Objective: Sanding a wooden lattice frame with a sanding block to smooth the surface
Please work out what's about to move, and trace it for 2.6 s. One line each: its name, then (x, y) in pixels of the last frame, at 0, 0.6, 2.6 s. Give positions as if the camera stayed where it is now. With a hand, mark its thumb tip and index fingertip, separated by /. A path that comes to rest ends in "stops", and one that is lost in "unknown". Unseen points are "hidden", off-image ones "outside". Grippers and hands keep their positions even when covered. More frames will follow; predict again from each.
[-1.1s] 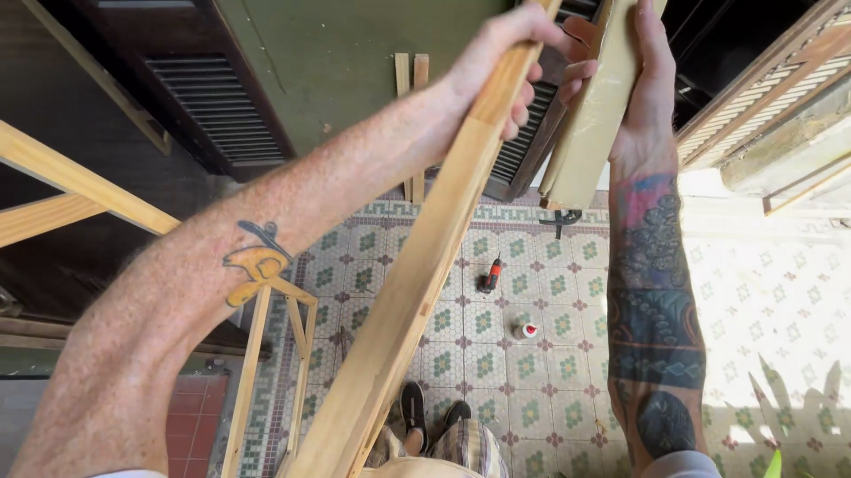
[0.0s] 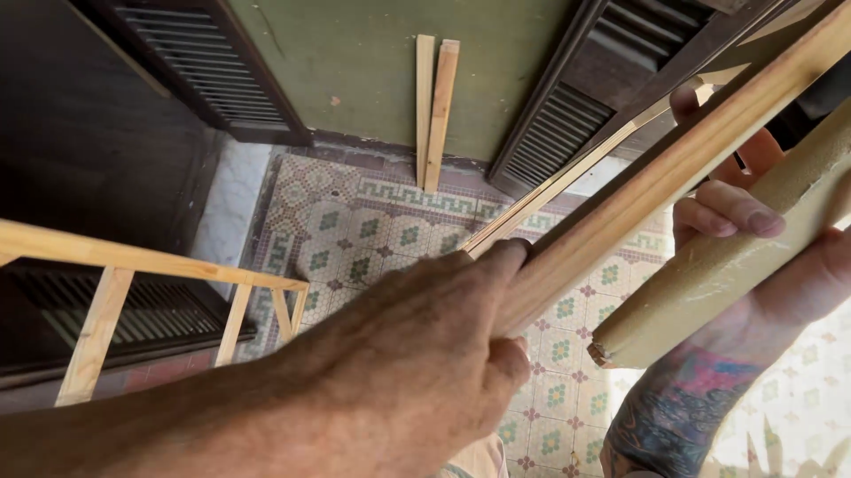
wooden lattice frame: (625, 212) (488, 62) outside
tan sanding block: (738, 252) (614, 32) (494, 24)
left hand: (532, 358)/(511, 248) (423, 10)/outside unknown
right hand: outside/(758, 127) outside (508, 24)/(475, 35)

